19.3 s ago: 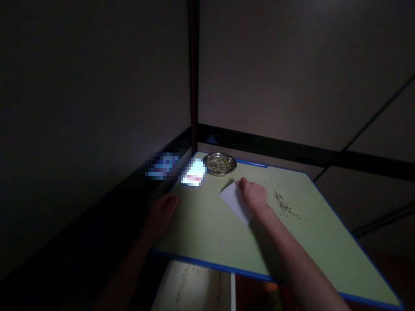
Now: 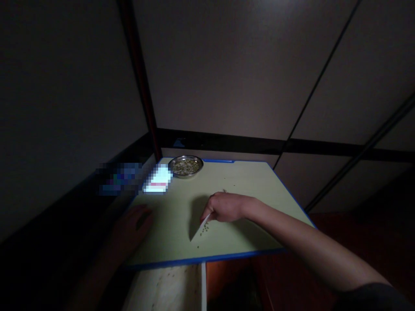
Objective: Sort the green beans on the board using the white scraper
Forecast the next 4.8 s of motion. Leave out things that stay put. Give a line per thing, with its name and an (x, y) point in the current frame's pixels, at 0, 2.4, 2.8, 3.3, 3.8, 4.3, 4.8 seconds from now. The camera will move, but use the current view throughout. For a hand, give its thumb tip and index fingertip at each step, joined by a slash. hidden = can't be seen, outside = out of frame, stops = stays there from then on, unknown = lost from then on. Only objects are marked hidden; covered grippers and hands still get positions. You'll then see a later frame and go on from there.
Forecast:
white plastic scraper: (201, 227) (191, 226) (204, 236) (234, 235) (234, 207) (227, 226) (230, 237)
right hand: (213, 218)/(199, 225) (207, 217)/(198, 223) (213, 239)/(201, 248) (242, 244)/(229, 248) (242, 202)/(237, 197) (229, 218)/(223, 215) (226, 229)/(219, 223)

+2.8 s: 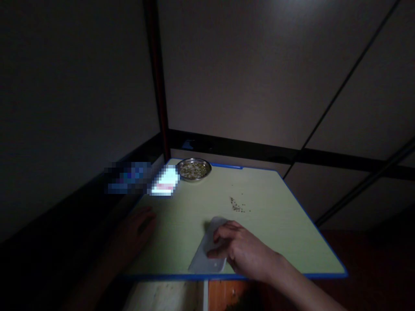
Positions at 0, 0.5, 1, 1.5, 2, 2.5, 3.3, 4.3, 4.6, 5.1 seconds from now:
white plastic scraper: (209, 249) (242, 252) (242, 218) (234, 240) (237, 253) (237, 253) (258, 227) (241, 207) (239, 193) (230, 181)
left hand: (154, 221)/(155, 216) (155, 221)/(155, 215) (155, 223)/(154, 214) (156, 222)/(154, 214) (157, 221)/(155, 213) (157, 222)/(155, 214) (155, 223)/(154, 214) (154, 223)/(153, 215) (151, 224)/(153, 216) (147, 227)/(151, 217)
right hand: (219, 254)/(205, 262) (250, 264)/(236, 267) (251, 214)/(247, 208) (237, 231)/(230, 226) (233, 243)/(225, 235) (233, 244)/(226, 233) (261, 219)/(257, 211) (247, 202)/(244, 197) (245, 187)/(241, 182) (240, 186)/(233, 183)

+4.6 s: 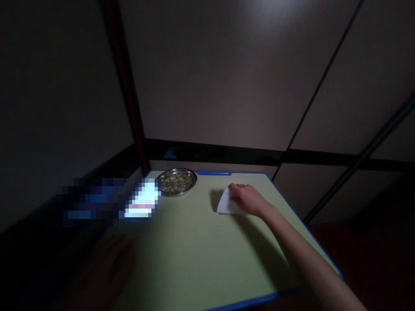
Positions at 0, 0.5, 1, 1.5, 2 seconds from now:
white plastic scraper: (229, 204) (218, 190) (231, 214) (256, 212) (216, 220)
small pile of green beans: (226, 215) (226, 215) (224, 220) (227, 219) (208, 226)
right hand: (234, 197)/(230, 191) (229, 195)/(222, 192) (241, 215)/(234, 215) (259, 200)/(259, 198) (220, 208)/(222, 207)

